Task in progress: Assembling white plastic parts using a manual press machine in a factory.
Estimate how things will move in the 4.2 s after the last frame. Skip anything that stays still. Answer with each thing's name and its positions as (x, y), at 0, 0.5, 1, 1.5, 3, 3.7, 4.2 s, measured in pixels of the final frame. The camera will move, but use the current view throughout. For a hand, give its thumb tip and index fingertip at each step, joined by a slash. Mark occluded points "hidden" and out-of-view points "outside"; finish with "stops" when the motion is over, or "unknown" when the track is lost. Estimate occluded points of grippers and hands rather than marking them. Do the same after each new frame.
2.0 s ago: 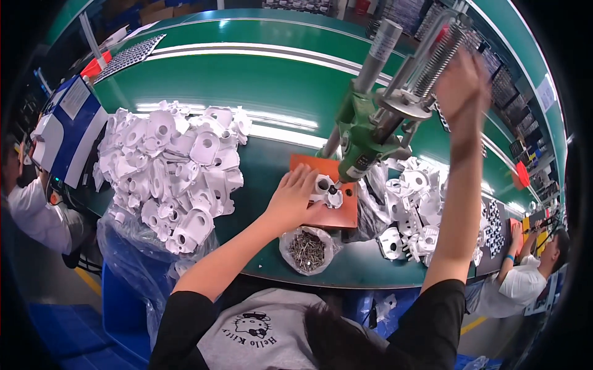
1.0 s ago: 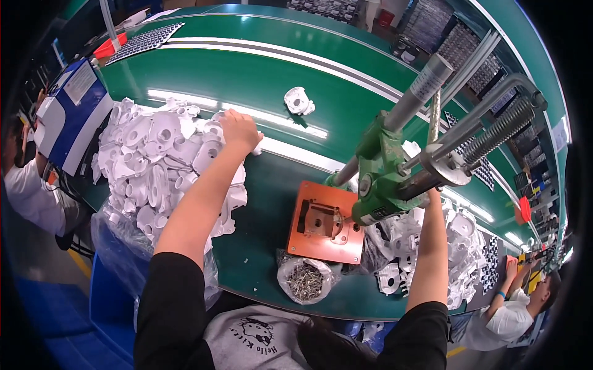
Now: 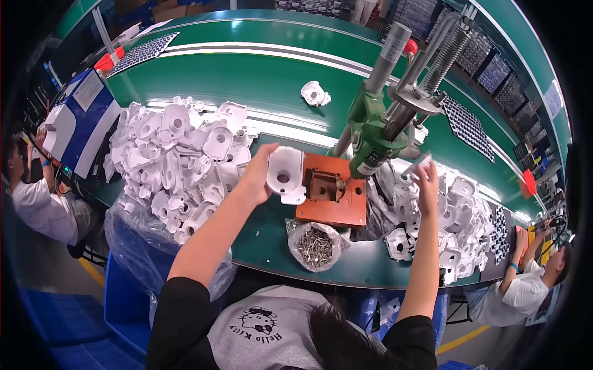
white plastic housing with tube socket: (286, 174) (336, 216) (341, 231) (355, 268) (332, 188) stops
white plastic cover plate: (417, 166) (344, 217) (348, 231) (353, 275) (334, 194) stops
left hand: (274, 142)/(287, 150) (325, 222)/(331, 211) (332, 239)/(334, 218) (332, 276)/(346, 257) (332, 227)/(326, 201) (340, 213)/(328, 196) (338, 210)/(329, 195)
right hand: (418, 166)/(424, 157) (330, 230)/(340, 206) (353, 217)/(344, 208) (334, 258)/(327, 247) (351, 187)/(356, 171) (334, 248)/(334, 241) (331, 251)/(332, 246)

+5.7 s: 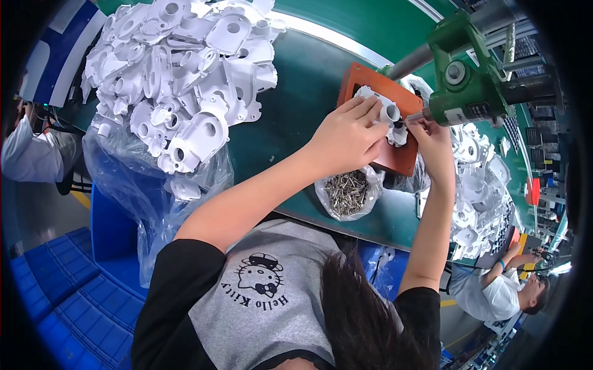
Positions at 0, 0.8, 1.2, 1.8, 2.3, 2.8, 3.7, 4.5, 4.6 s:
metal press lever with red knob: (510, 46) (497, 38) (529, 144) (484, 200) (536, 105) hidden hidden hidden hidden
white plastic housing with tube socket: (386, 114) (374, 111) (383, 115) (389, 120) (386, 117) (384, 111) (359, 2) (454, 31) (454, 31)
white plastic cover plate: (388, 122) (377, 119) (385, 123) (388, 128) (383, 125) (382, 118) (357, 3) (455, 34) (455, 34)
white plastic housing with tube socket: hidden hidden hidden hidden hidden hidden hidden (361, 141) (369, 156)
white plastic cover plate: hidden hidden hidden hidden hidden hidden (472, 154) (398, 170) (385, 164)
left hand: (378, 138)/(379, 126) (378, 140)/(374, 133) (371, 137)/(369, 127) (372, 140)/(377, 129) (371, 135)/(378, 97) (379, 113)/(399, 85) (354, 10)/outside (346, 118)/(357, 115) (362, 139)/(373, 133)
right hand: (407, 121)/(407, 117) (497, 44)/(480, 35) unknown

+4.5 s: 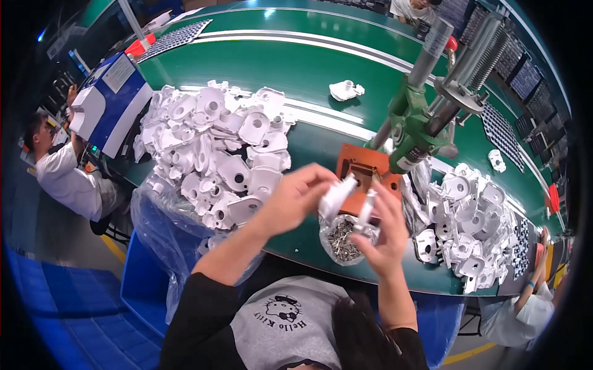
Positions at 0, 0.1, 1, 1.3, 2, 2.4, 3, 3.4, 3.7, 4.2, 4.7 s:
white plastic housing with tube socket: (337, 196) (346, 206) (371, 200) (367, 179) stops
white plastic cover plate: (366, 211) (356, 209) (377, 205) (368, 185) stops
left hand: (325, 183)/(334, 180) (339, 195)/(348, 191) (363, 222)/(355, 194) (351, 187)/(358, 181) (363, 196)/(361, 188) (366, 205)/(365, 189) (365, 203)/(363, 189) stops
right hand: (347, 234)/(370, 194) (340, 232)/(362, 194) (389, 230)/(399, 183) (421, 186)/(418, 179) (414, 179)/(415, 178) (415, 178)/(419, 176) (388, 180)/(389, 175) (387, 181)/(391, 172) (356, 237)/(359, 229) (335, 243)/(335, 235) (355, 235)/(356, 232)

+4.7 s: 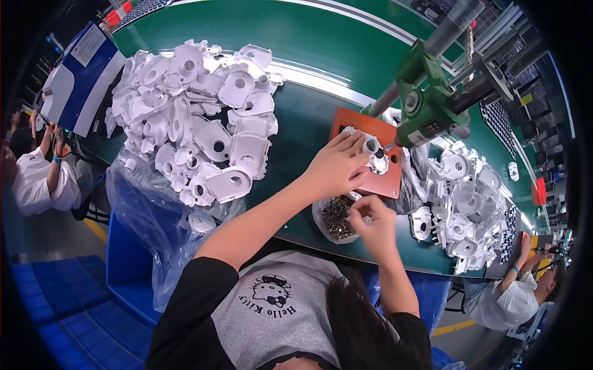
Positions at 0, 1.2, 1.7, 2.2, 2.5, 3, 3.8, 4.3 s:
metal press lever with red knob: (472, 44) (472, 44) (472, 44) (472, 44) (472, 44) (508, 139) (477, 105) (475, 42)
white plastic housing with tube socket: (370, 150) (370, 145) (369, 143) (367, 143) (365, 145) (374, 147) (385, 161) (396, 56)
white plastic cover plate: (372, 157) (372, 153) (371, 151) (369, 150) (367, 152) (376, 155) (382, 168) (396, 58)
left hand: (363, 171)/(363, 157) (364, 171)/(362, 159) (363, 172)/(361, 160) (363, 172)/(363, 160) (362, 171)/(362, 159) (374, 176)/(374, 166) (361, 151)/(365, 128) (281, 113)/(269, 93)
right hand: (351, 211)/(353, 207) (386, 151)/(388, 147) (387, 153)/(389, 151) (389, 182)/(392, 160) (506, 101)/(500, 86) (555, 146)/(555, 137) (484, 101)/(480, 87) (404, 242)/(423, 228)

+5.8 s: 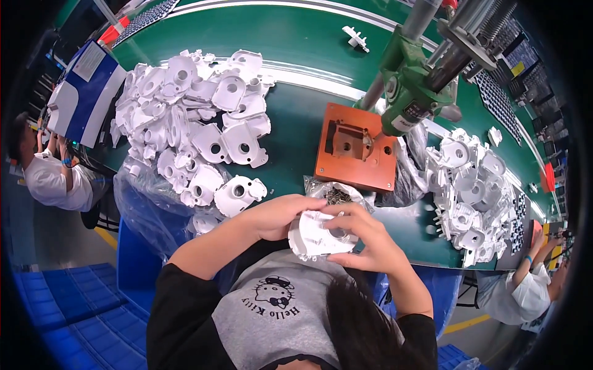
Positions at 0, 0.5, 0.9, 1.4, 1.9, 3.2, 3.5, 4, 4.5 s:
white plastic housing with tube socket: (317, 233) (326, 231) (347, 149) (359, 136) stops
white plastic cover plate: (324, 236) (333, 233) (349, 156) (360, 143) (360, 150) stops
left hand: (321, 195)/(333, 214) (327, 187)/(348, 209) (331, 165)/(342, 151) (347, 152)/(358, 140) (355, 167)/(356, 151) stops
right hand: (328, 262)/(327, 227) (336, 252)/(337, 225) (411, 138)/(410, 132) (403, 145)/(401, 143) (412, 135)/(419, 137) (376, 142)/(381, 128) (381, 149)/(392, 139) (354, 232)/(355, 224) (357, 227)/(358, 225)

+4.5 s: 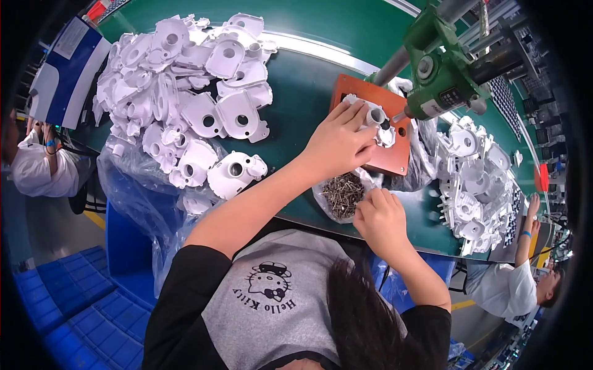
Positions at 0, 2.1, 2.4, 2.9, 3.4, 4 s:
metal press lever with red knob: hidden (482, 170) (505, 67) (490, 9) stops
white plastic housing with tube socket: (374, 118) (373, 120) (378, 120) (353, 47) (364, 30) (364, 30)
white plastic cover plate: (376, 127) (374, 128) (377, 127) (353, 51) (364, 33) (364, 33)
white plastic housing with tube socket: (237, 173) (237, 173) (237, 173) (237, 173) (240, 177) (387, 201)
white plastic cover plate: hidden hidden hidden (451, 162) (447, 145) (381, 187)
left hand: (370, 144)/(372, 129) (366, 147)/(371, 127) (374, 121)/(379, 99) (348, 45)/(333, 30) (242, 184)/(241, 163) (352, 200)/(352, 175)
right hand: (363, 210)/(366, 209) (476, 288)/(461, 277) unknown

